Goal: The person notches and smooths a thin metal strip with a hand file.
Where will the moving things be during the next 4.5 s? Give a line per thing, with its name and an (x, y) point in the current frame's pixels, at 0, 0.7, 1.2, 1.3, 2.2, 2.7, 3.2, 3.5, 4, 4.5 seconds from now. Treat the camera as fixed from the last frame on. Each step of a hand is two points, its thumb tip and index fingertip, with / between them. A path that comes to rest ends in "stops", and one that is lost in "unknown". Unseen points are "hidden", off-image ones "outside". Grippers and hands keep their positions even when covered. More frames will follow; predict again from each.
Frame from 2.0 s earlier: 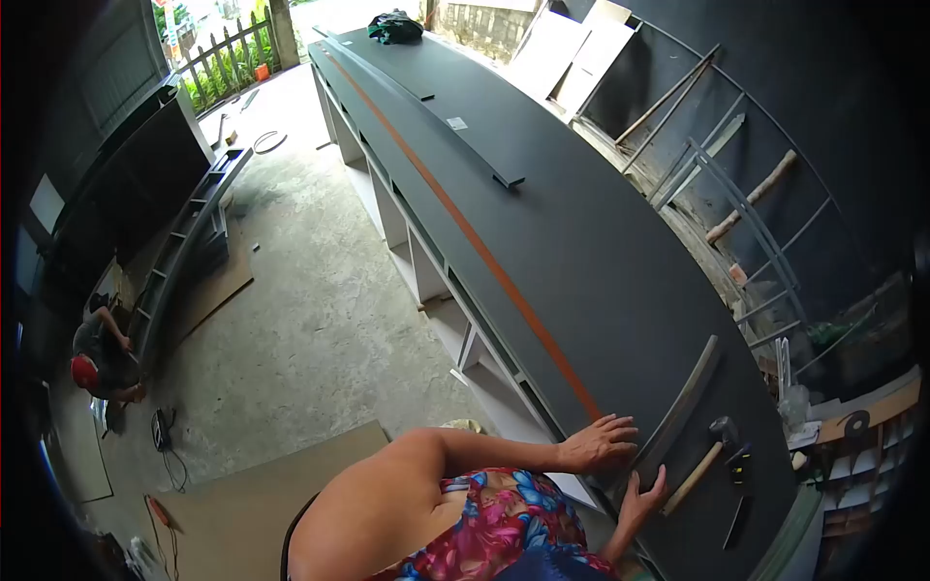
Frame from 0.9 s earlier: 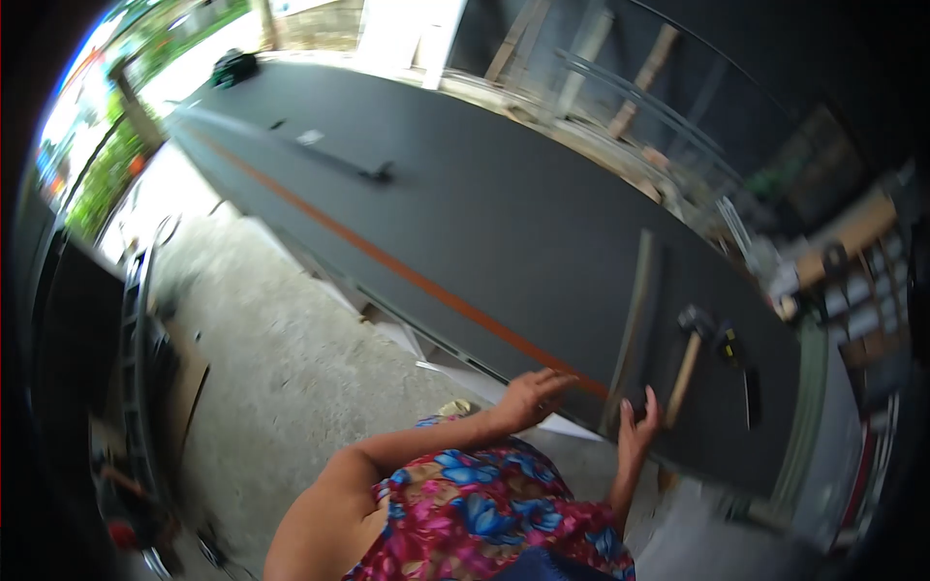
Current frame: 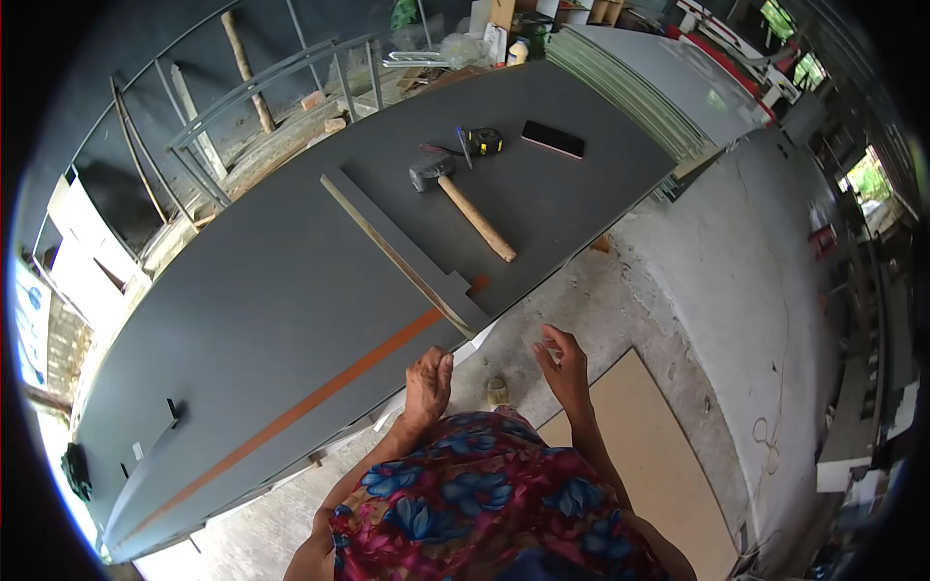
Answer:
left hand: (448, 354)/(444, 367) (485, 354)/(477, 364) (553, 309)/(551, 310) (580, 304)/(578, 304) (656, 255)/(653, 240) (663, 214)/(659, 203) (683, 202)/(680, 192) (695, 193)/(692, 185) (725, 202)/(723, 197) (730, 210)/(727, 206)
right hand: (535, 348)/(546, 327) (529, 374)/(537, 359) (582, 356)/(586, 344) (599, 351)/(603, 339) (679, 325)/(678, 317) (687, 273)/(685, 268) (691, 254)/(687, 251) (703, 239)/(699, 237) (726, 234)/(721, 236) (740, 259)/(734, 259)

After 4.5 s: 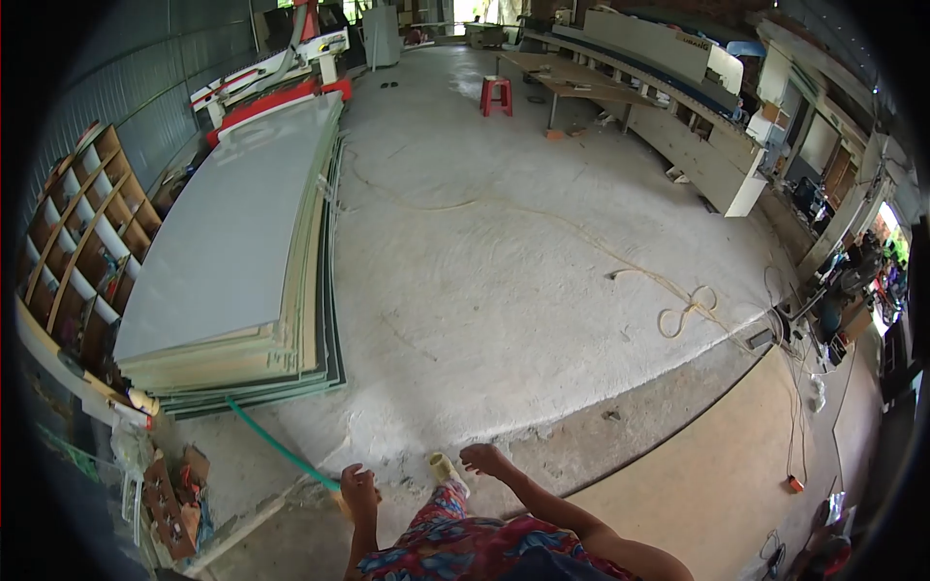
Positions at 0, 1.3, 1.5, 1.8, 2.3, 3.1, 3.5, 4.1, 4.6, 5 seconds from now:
left hand: (370, 473)/(362, 467) (473, 225)/(467, 226) (463, 217)/(458, 219) (444, 182)/(440, 185) (492, 62)/(495, 66) (508, 15)/(512, 20) (500, 24)/(500, 29) (498, 52)/(498, 54) (503, 57)/(504, 58) (508, 60)/(509, 62)
right hand: (461, 455)/(457, 455) (581, 284)/(582, 292) (556, 252)/(557, 259) (545, 215)/(547, 222) (552, 181)/(554, 187) (535, 130)/(536, 134) (518, 87)/(517, 90) (519, 56)/(518, 58) (521, 63)/(519, 65) (527, 68)/(526, 70)

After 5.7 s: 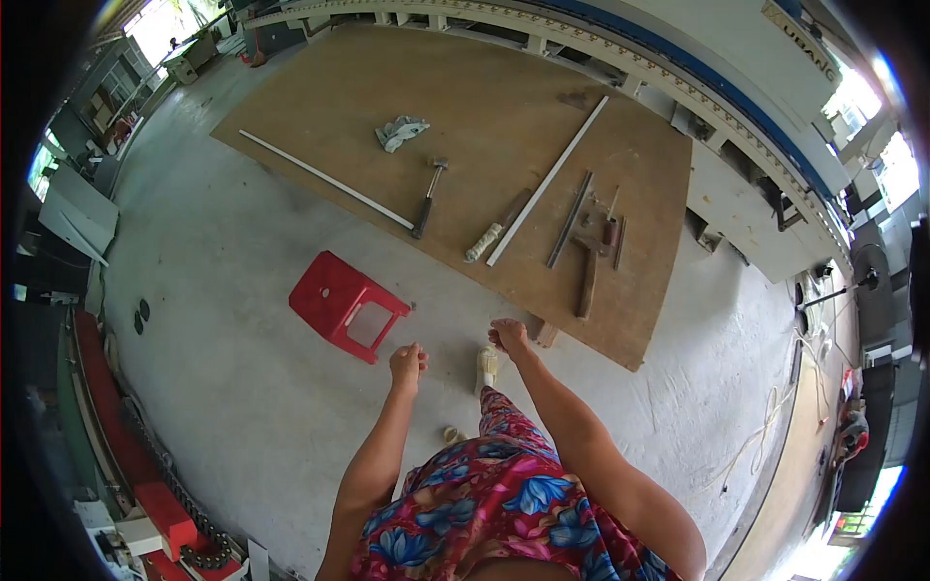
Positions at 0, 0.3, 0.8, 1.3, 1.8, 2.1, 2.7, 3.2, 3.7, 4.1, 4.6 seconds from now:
long thin silver metal strip: (551, 177) (551, 177) (551, 177) (551, 177) (539, 198) (534, 194) (541, 215) (564, 190) (560, 198) stops
left hand: (416, 342)/(420, 349) (406, 305)/(409, 312) (415, 294)/(418, 302) (449, 270)/(449, 277) (488, 250)/(490, 260) (469, 255)/(470, 263) (456, 289)/(456, 294) (422, 312)/(421, 317) (378, 319)/(370, 315) (367, 294)/(366, 275) (360, 326)/(360, 306)
right hand: (492, 321)/(489, 325) (490, 277)/(490, 282) (490, 260)/(502, 265) (508, 268)/(505, 273) (469, 283)/(462, 283) (456, 280)/(446, 281) (474, 307)/(473, 313) (506, 286)/(508, 292) (501, 332)/(500, 333) (467, 357)/(473, 362) (467, 362)/(469, 362)

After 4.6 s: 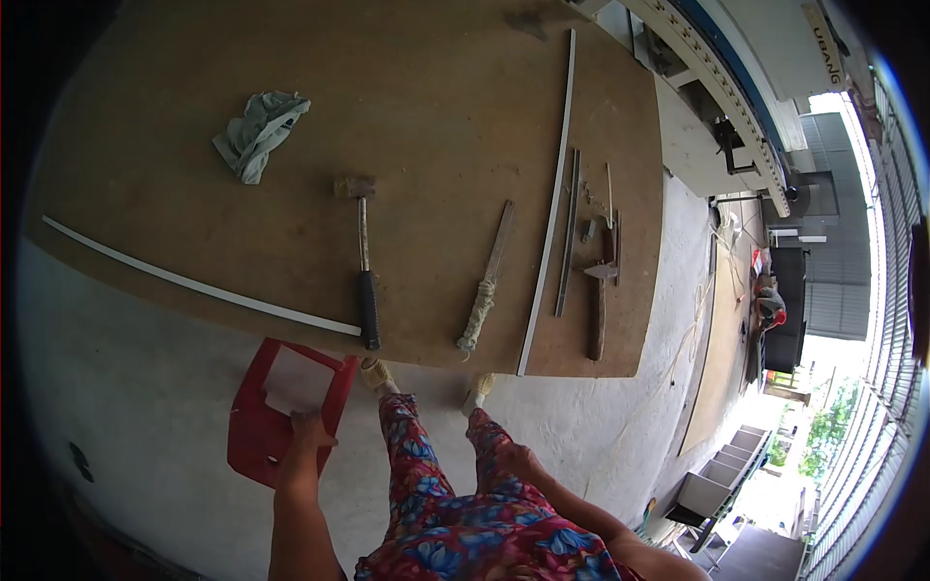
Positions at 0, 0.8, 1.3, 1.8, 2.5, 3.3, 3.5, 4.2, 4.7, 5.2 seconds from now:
red plastic stool: (289, 413) (421, 496) (425, 463) (494, 433) (508, 401) (516, 412) hidden hidden hidden hidden
left hand: (335, 447)/(312, 414) (483, 510)/(456, 500) (486, 482)/(463, 480) (438, 445)/(419, 452) (432, 411)/(419, 416) (440, 388)/(417, 376) (458, 391)/(423, 378) (508, 413)/(503, 402) (497, 411)/(493, 401) (607, 520)/(602, 496)
right hand: (499, 457)/(496, 452) (573, 429)/(570, 423) (531, 420)/(525, 416) (502, 435)/(495, 409) (522, 417)/(522, 410) (528, 407)/(529, 391) (532, 422)/(530, 406) (502, 425)/(500, 409) (489, 416)/(488, 400) (537, 444)/(524, 440)

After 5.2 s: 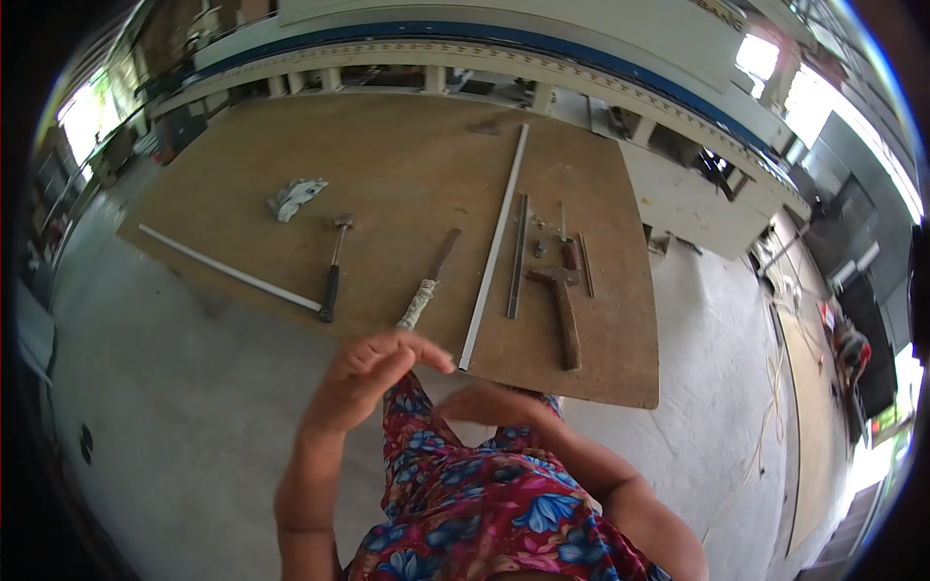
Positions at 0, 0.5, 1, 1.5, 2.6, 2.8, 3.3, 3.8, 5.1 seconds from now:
long thin silver metal strip: (496, 244) (496, 244) (496, 244) (496, 244) (496, 244) (496, 244) (499, 233) (489, 232) (447, 265)
flat file with cloth-wrapped handle: (430, 280) (430, 280) (430, 280) (430, 280) (433, 278) (476, 290) (584, 262) (585, 285) (427, 342)

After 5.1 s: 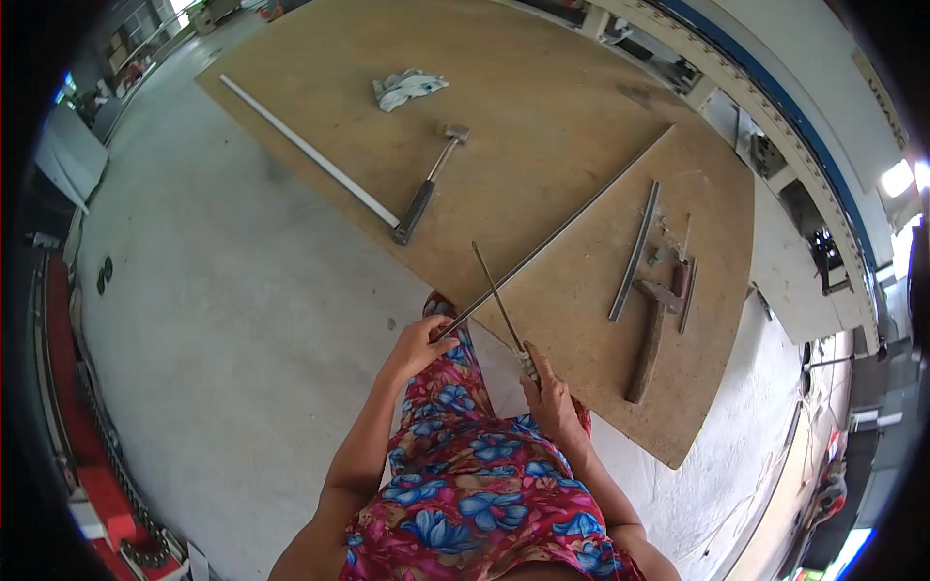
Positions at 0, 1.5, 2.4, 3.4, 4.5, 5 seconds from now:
long thin silver metal strip: (558, 232) (547, 221) (560, 215) (627, 233) (620, 219) (624, 218)
flat file with cloth-wrapped handle: (506, 314) (457, 337) (506, 322) (673, 365) (612, 232) (687, 289)
wooden-handled hammer: (651, 337) (651, 337) (651, 337) (652, 339) (611, 230) (610, 238)
short dark metal channel: (635, 251) (635, 251) (635, 251) (635, 251) (611, 186) (612, 185)
left hand: (453, 337)/(448, 326) (434, 315)/(437, 316) (458, 307)/(445, 304) (457, 342)/(441, 347) (455, 361)/(445, 367) (458, 363)/(446, 370)
right hand: (527, 379)/(532, 347) (495, 387)/(485, 356) (533, 381)/(534, 348) (636, 391)/(668, 381) (603, 278)/(628, 262) (679, 321)/(685, 316)

